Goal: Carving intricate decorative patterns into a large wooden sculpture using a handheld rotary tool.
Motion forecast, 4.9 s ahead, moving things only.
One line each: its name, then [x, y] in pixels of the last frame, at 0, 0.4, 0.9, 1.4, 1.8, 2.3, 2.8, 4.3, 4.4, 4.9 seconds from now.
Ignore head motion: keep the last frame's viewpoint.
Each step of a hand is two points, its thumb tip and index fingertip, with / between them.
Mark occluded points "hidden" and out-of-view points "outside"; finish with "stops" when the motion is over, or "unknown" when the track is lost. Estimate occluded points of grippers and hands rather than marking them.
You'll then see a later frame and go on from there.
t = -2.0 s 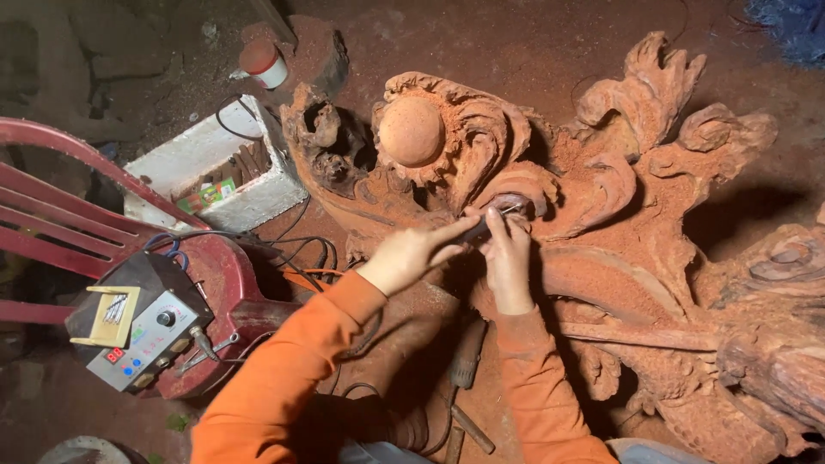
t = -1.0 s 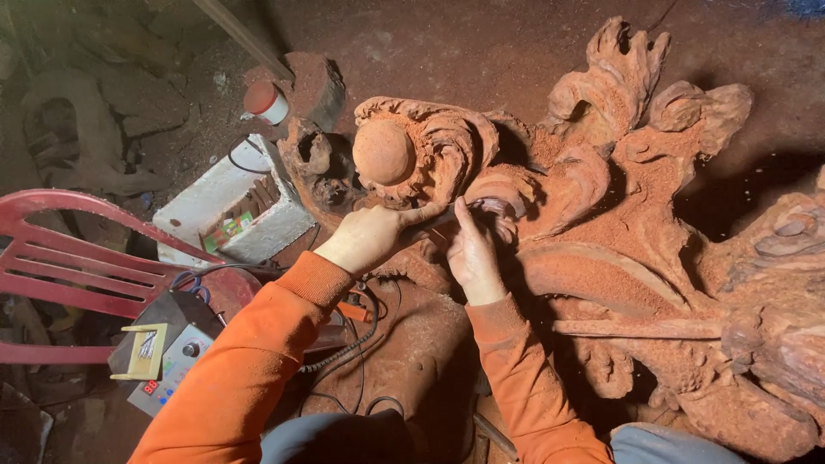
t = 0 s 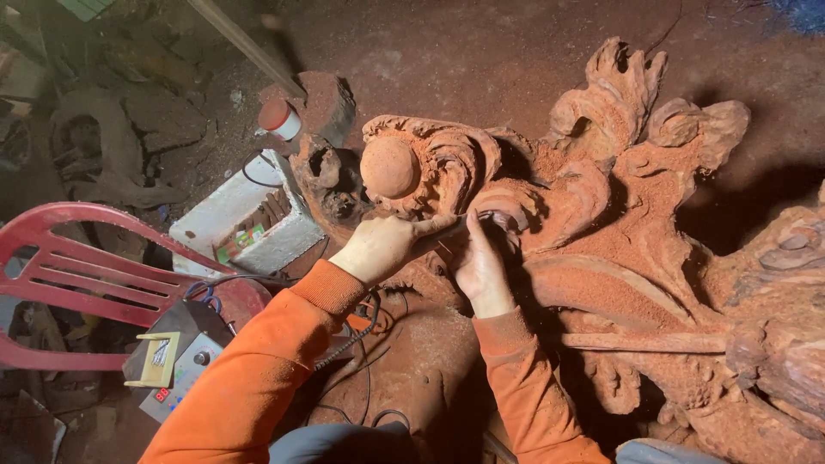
black handheld rotary carving tool: [443, 231] [444, 234] [435, 240] [434, 244] [429, 255] [454, 256] [461, 254] [457, 255] [455, 255] [443, 270]
left hand: [437, 239]/[453, 212] [436, 240]/[452, 214] [435, 246]/[446, 219] [429, 253]/[442, 220] [424, 268]/[436, 236] [447, 271]/[460, 239] [452, 271]/[464, 238] [450, 274]/[459, 241] [450, 275]/[459, 241] [445, 288]/[447, 250]
right hand: [478, 207]/[454, 212] [477, 205]/[454, 213] [465, 213]/[453, 219] [458, 217]/[449, 224] [452, 226]/[444, 230] [478, 228]/[461, 223] [481, 220]/[467, 231] [476, 223]/[466, 238] [474, 221]/[463, 241] [452, 229]/[448, 251]

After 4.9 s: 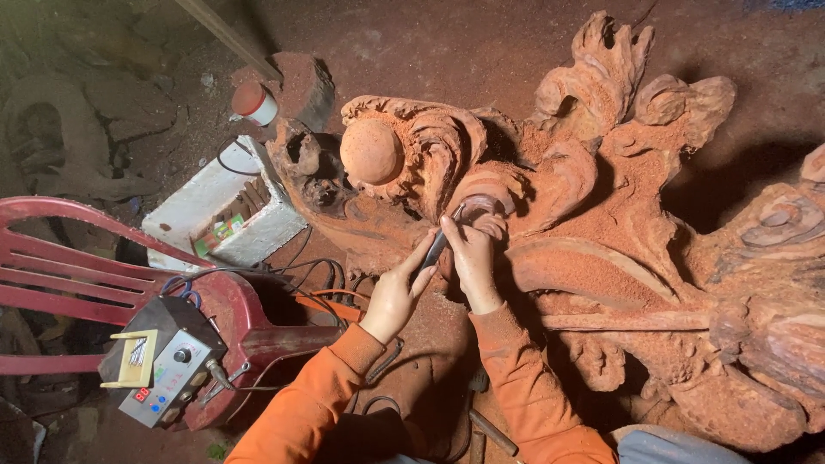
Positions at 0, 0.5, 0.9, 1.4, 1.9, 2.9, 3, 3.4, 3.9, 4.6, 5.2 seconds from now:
black handheld rotary carving tool: [433, 251] [437, 267] [439, 267] [444, 258] [447, 256] [448, 249] [448, 250] [449, 250] [453, 252] stops
left hand: [436, 269]/[437, 232] [441, 283]/[439, 244] [444, 284]/[445, 252] [445, 282]/[445, 249] [448, 280]/[447, 246] [441, 274]/[445, 237] [440, 274]/[444, 237] [441, 275]/[446, 239] [446, 275]/[447, 243] stops
right hand: [441, 210]/[438, 233] [439, 228]/[433, 249] [442, 231]/[433, 237] [452, 223]/[442, 232] [453, 219]/[448, 232] [463, 217]/[457, 232] [464, 216]/[458, 232] [462, 217]/[456, 231] [462, 216]/[458, 228] [463, 222]/[452, 231] [456, 222]/[452, 229]

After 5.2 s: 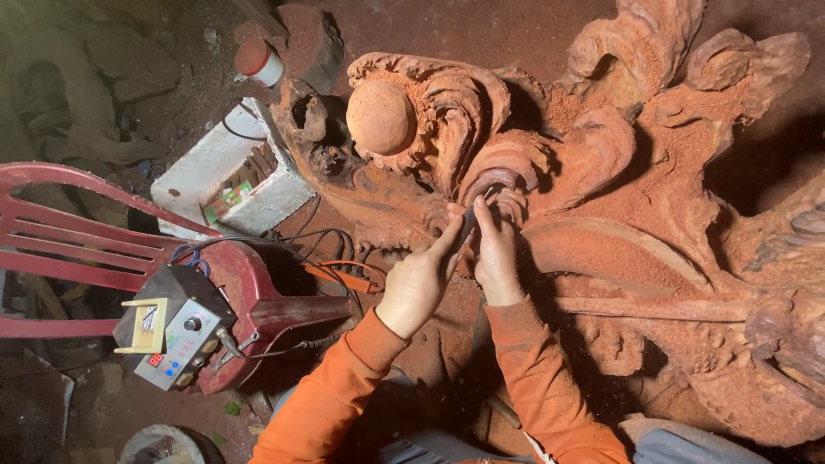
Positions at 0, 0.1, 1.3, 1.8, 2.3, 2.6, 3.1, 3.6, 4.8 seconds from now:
black handheld rotary carving tool: [464, 232] [465, 235] [431, 276] [429, 275] [457, 252] [458, 249] [460, 248] [462, 245] [468, 234]
left hand: [461, 256]/[462, 216] [459, 266]/[459, 225] [428, 293]/[419, 257] [430, 288]/[423, 252] [459, 272]/[454, 234] [457, 271]/[453, 232] [457, 270]/[453, 232] [459, 269]/[454, 232] [465, 264]/[460, 227]
right hand: [471, 194]/[466, 201] [470, 200]/[459, 211] [427, 242]/[437, 263] [424, 239]/[431, 259] [469, 212]/[456, 229] [465, 209]/[454, 218] [467, 208]/[457, 219] [472, 207]/[462, 220] [479, 200]/[464, 214]

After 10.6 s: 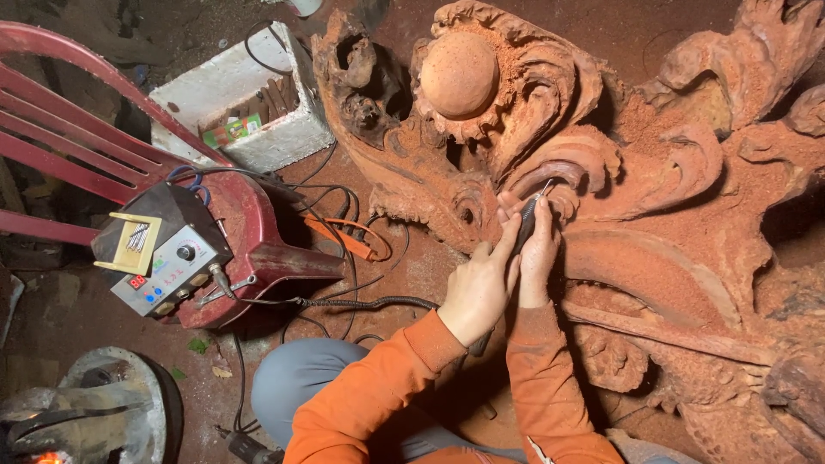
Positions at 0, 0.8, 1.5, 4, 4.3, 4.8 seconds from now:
black handheld rotary carving tool: [525, 228] [526, 228] [523, 229] [478, 263] [511, 241] [529, 230]
right hand: [543, 197]/[517, 207] [540, 197]/[514, 209] [541, 195]/[514, 208] [513, 217]/[488, 231] [534, 209]/[509, 222] [536, 192]/[518, 208]

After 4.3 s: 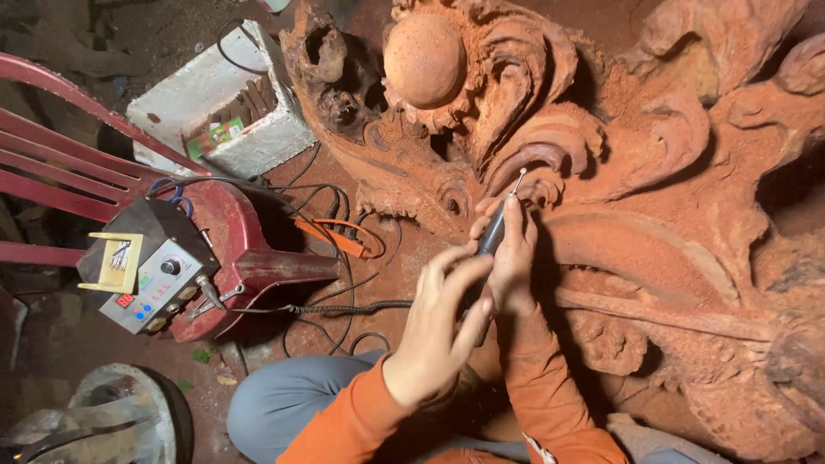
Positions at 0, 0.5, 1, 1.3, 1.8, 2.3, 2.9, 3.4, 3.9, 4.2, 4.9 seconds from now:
black handheld rotary carving tool: [491, 235] [509, 222] [508, 227] [511, 227] [509, 230] [506, 234] [504, 240] [512, 229] [509, 223] [507, 225] [514, 229]
left hand: [498, 330]/[515, 302] [501, 251]/[499, 207] [507, 253]/[504, 210] [511, 253]/[506, 208] [513, 254]/[502, 210] [509, 255]/[493, 212] [507, 259]/[492, 219] [510, 251]/[501, 208] [505, 248]/[506, 209] [504, 247]/[503, 207] [515, 255]/[518, 216]
right hand: [512, 199]/[489, 214] [513, 182]/[496, 200] [514, 183]/[499, 201] [522, 183]/[502, 196] [515, 182]/[500, 203] [496, 187]/[486, 204] [495, 192]/[487, 210] [518, 183]/[502, 203] [525, 185]/[504, 202] [520, 181]/[503, 199] [517, 177]/[501, 203]

